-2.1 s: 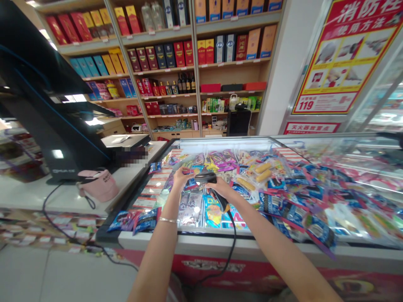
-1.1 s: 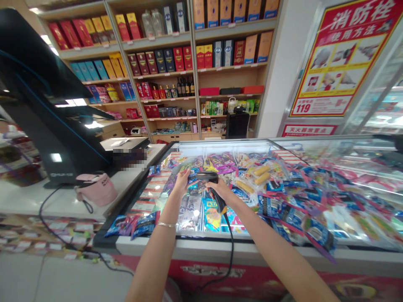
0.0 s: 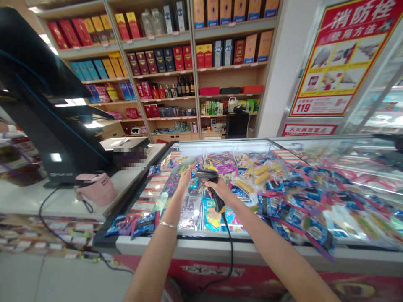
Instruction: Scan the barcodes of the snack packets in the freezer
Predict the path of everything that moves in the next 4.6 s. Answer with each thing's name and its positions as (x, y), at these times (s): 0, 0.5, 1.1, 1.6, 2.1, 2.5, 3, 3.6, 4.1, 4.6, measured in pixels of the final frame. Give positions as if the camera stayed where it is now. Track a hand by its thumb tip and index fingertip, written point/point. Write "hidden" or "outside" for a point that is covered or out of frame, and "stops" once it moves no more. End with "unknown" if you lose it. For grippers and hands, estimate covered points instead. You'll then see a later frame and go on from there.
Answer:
black and yellow barcode scanner: (212, 184) (271, 179) (362, 206) (365, 206) (259, 191) (197, 210) (192, 220) (192, 219) (239, 198) (245, 199)
blue and pink snack packet: (192, 174) (214, 158) (279, 171) hidden hidden hidden hidden hidden hidden hidden
blue and pink snack packet: (145, 224) (145, 224) (145, 224) (145, 224) (145, 224) (145, 224) (145, 223) (149, 215) (198, 172) (203, 174)
left hand: (192, 165)/(196, 164) (219, 161)/(216, 154) (288, 179)/(282, 162) (281, 171)/(279, 156) (181, 171)/(182, 159) (148, 200)/(150, 198) (154, 220)/(149, 213) (150, 219)/(148, 210) (202, 181)/(200, 167) unknown
right hand: (206, 184)/(207, 186) (263, 171)/(261, 172) (356, 196)/(350, 200) (359, 196)/(354, 197) (253, 184)/(251, 184) (191, 204)/(190, 205) (184, 209)/(182, 216) (184, 209)/(182, 216) (230, 189)/(231, 191) (239, 190)/(236, 195)

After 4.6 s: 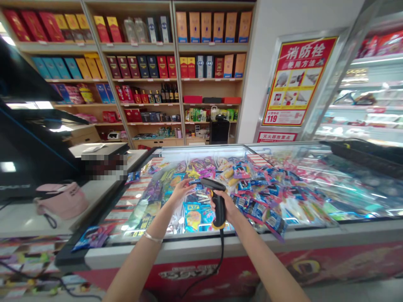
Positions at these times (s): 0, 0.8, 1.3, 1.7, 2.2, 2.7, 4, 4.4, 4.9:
black and yellow barcode scanner: (218, 199) (217, 202) (217, 201) (217, 202) (217, 202) (216, 203) (232, 195) (296, 197) (293, 196)
blue and pink snack packet: (183, 178) (189, 182) (189, 183) (189, 183) (191, 183) (191, 182) (192, 180) (235, 174) (241, 171)
right hand: (213, 191)/(211, 195) (212, 193)/(212, 196) (212, 193)/(212, 197) (212, 193)/(212, 199) (213, 193)/(212, 197) (210, 194)/(209, 198) (231, 185)/(227, 189) (296, 189)/(287, 189) (292, 189)/(287, 191)

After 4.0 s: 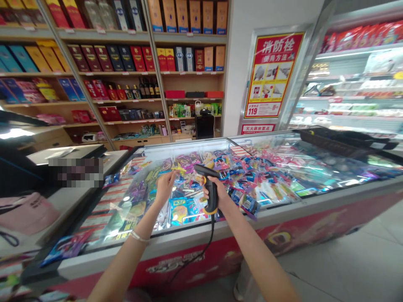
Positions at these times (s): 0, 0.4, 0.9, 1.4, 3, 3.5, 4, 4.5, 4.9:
black and yellow barcode scanner: (210, 185) (265, 180) (265, 180) (262, 177) (144, 211) (159, 194) (169, 190) (172, 189) (174, 189)
blue and pink snack packet: (176, 176) (219, 166) (226, 162) hidden hidden hidden hidden hidden hidden
blue and pink snack packet: (66, 247) (66, 247) (66, 247) (66, 247) (66, 240) (122, 181) (152, 179) (156, 177) (158, 176)
left hand: (176, 171)/(180, 172) (219, 159)/(218, 157) (232, 165)/(229, 158) (230, 161)/(228, 153) (75, 234)/(83, 235) (107, 168)/(129, 164) (151, 170)/(154, 171) (151, 169)/(159, 168) (154, 169)/(160, 170)
right hand: (209, 176)/(206, 181) (264, 173)/(258, 175) (264, 174)/(260, 176) (262, 171)/(260, 174) (136, 205)/(134, 215) (155, 188)/(153, 195) (167, 182)/(163, 186) (169, 182)/(168, 184) (171, 182)/(170, 185)

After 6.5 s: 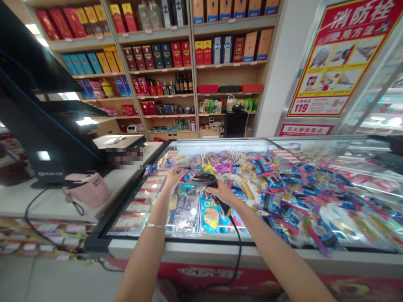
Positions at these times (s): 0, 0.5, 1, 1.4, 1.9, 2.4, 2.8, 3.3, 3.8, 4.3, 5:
black and yellow barcode scanner: (210, 186) (211, 186) (288, 179) (368, 205) (356, 205) (250, 175) (182, 197) (183, 201) (184, 201) (186, 197) (187, 198)
blue and pink snack packet: (185, 176) (186, 176) (228, 180) (268, 183) (268, 186) hidden hidden hidden hidden hidden hidden
blue and pink snack packet: (150, 169) (150, 169) (150, 169) (150, 169) (150, 169) (150, 169) (150, 169) (155, 172) (157, 175) (169, 173) (169, 174)
right hand: (204, 189)/(206, 189) (205, 188)/(206, 188) (282, 170)/(277, 174) (363, 197)/(358, 196) (354, 197)/(348, 197) (245, 166)/(243, 171) (177, 185)/(176, 192) (177, 189)/(175, 195) (178, 190)/(176, 198) (180, 187)/(178, 193) (180, 187)/(179, 194)

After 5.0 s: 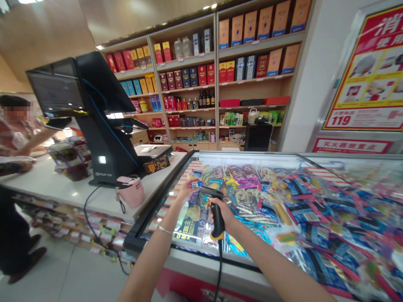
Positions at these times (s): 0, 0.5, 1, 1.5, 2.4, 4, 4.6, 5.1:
black and yellow barcode scanner: (215, 211) (251, 206) (264, 212) (265, 214) (274, 209) (378, 206) (233, 214) (230, 219)
blue and pink snack packet: (196, 184) (212, 178) (232, 186) (234, 189) (234, 184) hidden hidden hidden
left hand: (199, 188)/(199, 180) (216, 176)/(216, 173) (230, 178)/(233, 180) (233, 180)/(237, 182) (229, 175)/(234, 176) (244, 175)/(237, 160) (195, 179)/(192, 172) (198, 181)/(188, 174)
right hand: (209, 199)/(208, 205) (243, 195)/(242, 203) (256, 200)/(255, 208) (255, 202)/(257, 211) (264, 194)/(261, 200) (377, 193)/(363, 190) (230, 202)/(225, 206) (225, 205)/(220, 208)

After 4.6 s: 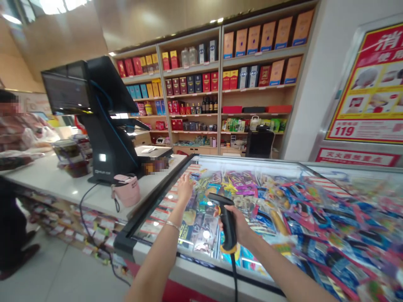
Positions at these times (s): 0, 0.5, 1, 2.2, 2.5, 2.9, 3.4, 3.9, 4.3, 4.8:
black and yellow barcode scanner: (226, 219) (223, 225) (226, 224) (229, 224) (229, 222) (230, 217) (360, 220) outside (392, 233) (228, 218)
clear packet with yellow snack: (189, 177) (189, 180) (191, 179) (207, 181) (207, 181) (204, 183) (269, 187) (279, 199) stops
left hand: (192, 182)/(189, 174) (195, 185)/(185, 177) (194, 184)/(190, 176) (209, 189)/(208, 179) (208, 189)/(207, 179) (205, 189)/(203, 179) (268, 195)/(263, 182) (290, 220)/(288, 203) (245, 180)/(242, 166) (207, 175)/(207, 169)
right hand: (224, 207)/(219, 211) (219, 209)/(214, 212) (223, 208)/(218, 211) (223, 208)/(223, 210) (223, 208)/(223, 210) (229, 202)/(225, 207) (350, 204)/(342, 206) outside (373, 214)/(360, 210) (222, 204)/(219, 206)

